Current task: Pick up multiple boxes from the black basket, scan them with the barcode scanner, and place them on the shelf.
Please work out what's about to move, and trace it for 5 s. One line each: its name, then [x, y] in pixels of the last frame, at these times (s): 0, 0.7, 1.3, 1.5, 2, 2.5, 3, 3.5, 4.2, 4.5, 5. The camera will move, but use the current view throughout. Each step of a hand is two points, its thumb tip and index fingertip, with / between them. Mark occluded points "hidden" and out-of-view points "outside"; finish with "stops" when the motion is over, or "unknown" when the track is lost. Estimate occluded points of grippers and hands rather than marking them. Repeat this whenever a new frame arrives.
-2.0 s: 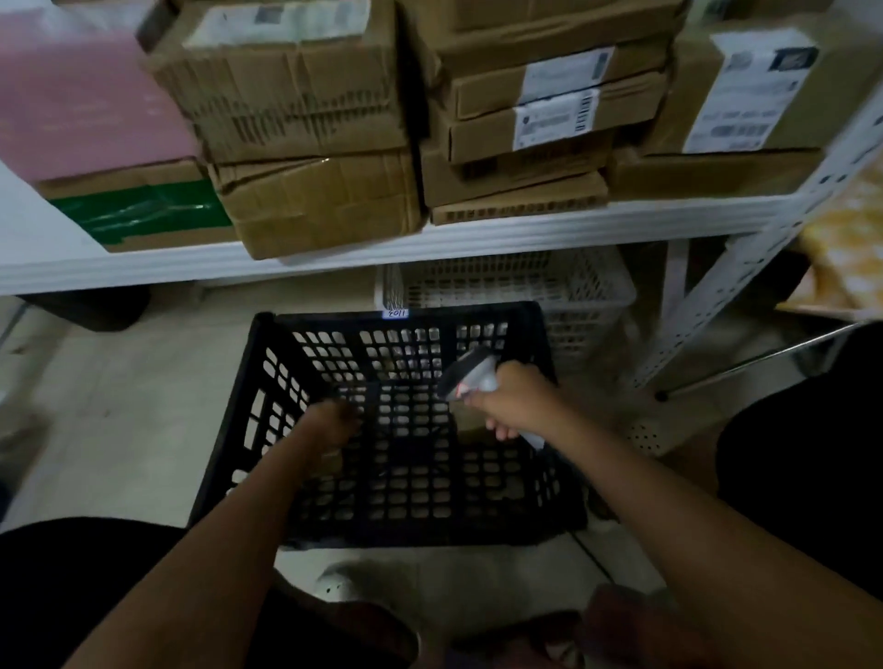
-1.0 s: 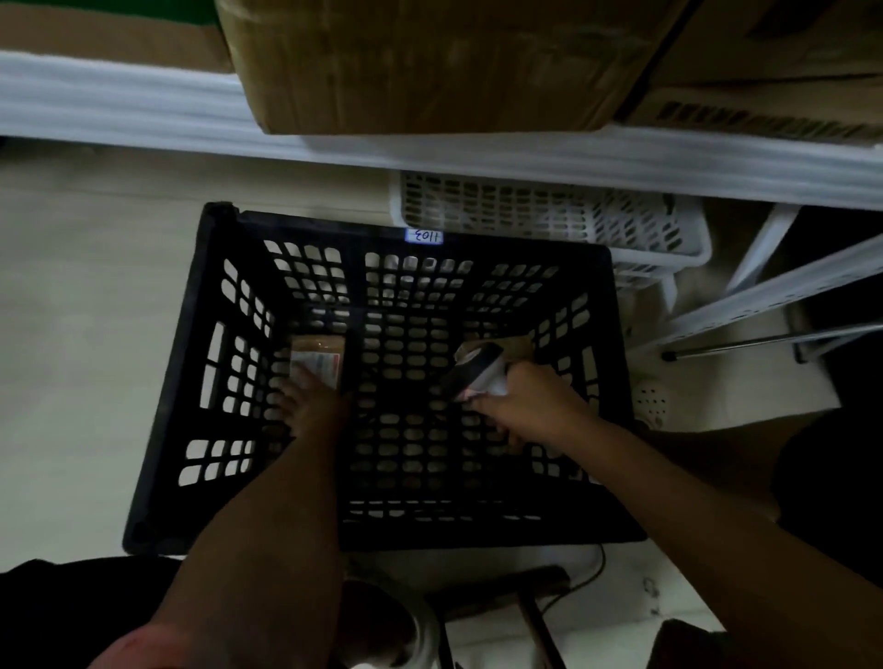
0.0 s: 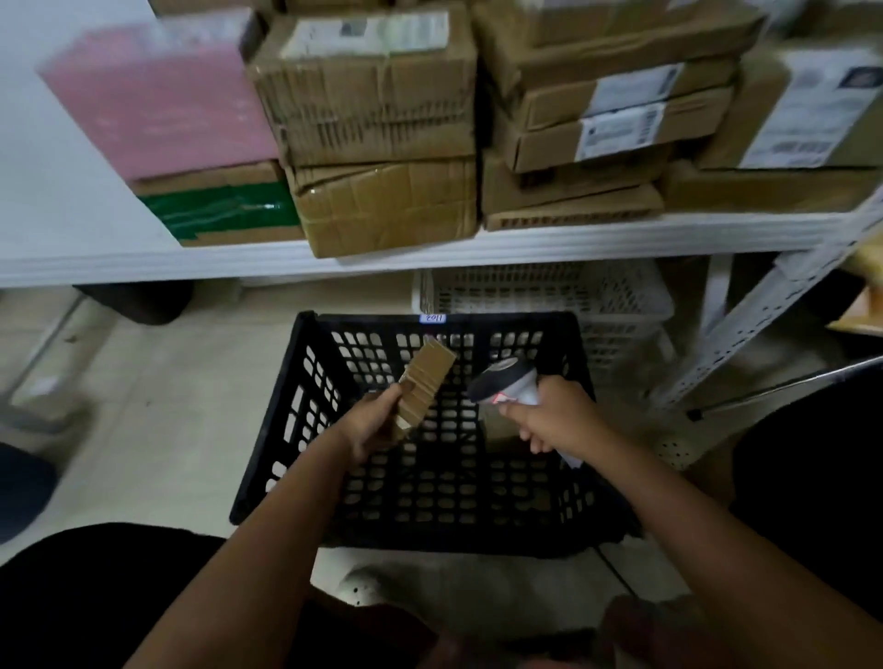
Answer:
gray and black barcode scanner: [513, 388] [649, 349] [733, 271] [720, 263] [723, 255] [710, 253] [727, 192] [650, 230] [586, 358] [589, 365] [593, 365]
flat cardboard box with white and red label: [421, 386] [491, 342] [491, 283] [503, 281] [502, 282] [500, 286] [369, 136] outside outside stops
small cardboard box with 070 label: [499, 425] [499, 425] [499, 425] [499, 425] [499, 425] [499, 425] [499, 425] [499, 425] [499, 425] [499, 425] [519, 426]
left hand: [403, 388]/[415, 405] [494, 366]/[493, 378] [491, 369]/[450, 247] [493, 366]/[459, 243] [490, 364]/[453, 248] [492, 364]/[457, 245] [382, 274]/[262, 113] [309, 26]/outside [451, 411]/[468, 395] [487, 431]/[488, 411] [510, 440]/[492, 392]
right hand: [498, 402]/[516, 426] [624, 371]/[634, 398] [690, 304]/[685, 323] [675, 300]/[666, 316] [675, 300]/[668, 317] [664, 295]/[657, 315] [668, 220]/[654, 265] [604, 255]/[604, 283] [569, 369]/[582, 403] [573, 373]/[594, 402] [579, 371]/[586, 394]

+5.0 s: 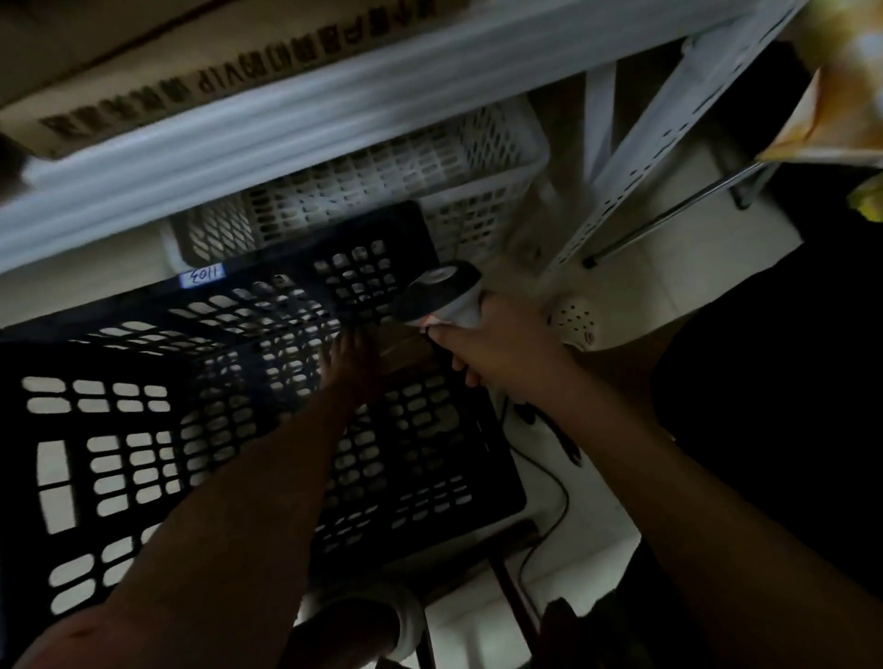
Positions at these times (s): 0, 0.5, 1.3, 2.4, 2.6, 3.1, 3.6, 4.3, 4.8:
gray and black barcode scanner: [447, 299] [443, 286] [415, 300] hidden hidden hidden hidden hidden hidden
small cardboard box with 070 label: [400, 352] [377, 362] [305, 465] [202, 368] [209, 367] [186, 417] [187, 411] hidden hidden
left hand: [391, 376]/[355, 323] [348, 377]/[357, 377] [302, 496]/[264, 382] [271, 446]/[224, 350] [275, 445]/[228, 348] [260, 519]/[199, 347] [260, 519]/[193, 343] unknown
right hand: [428, 320]/[448, 342] [418, 308]/[431, 336] [351, 338]/[367, 359] unknown

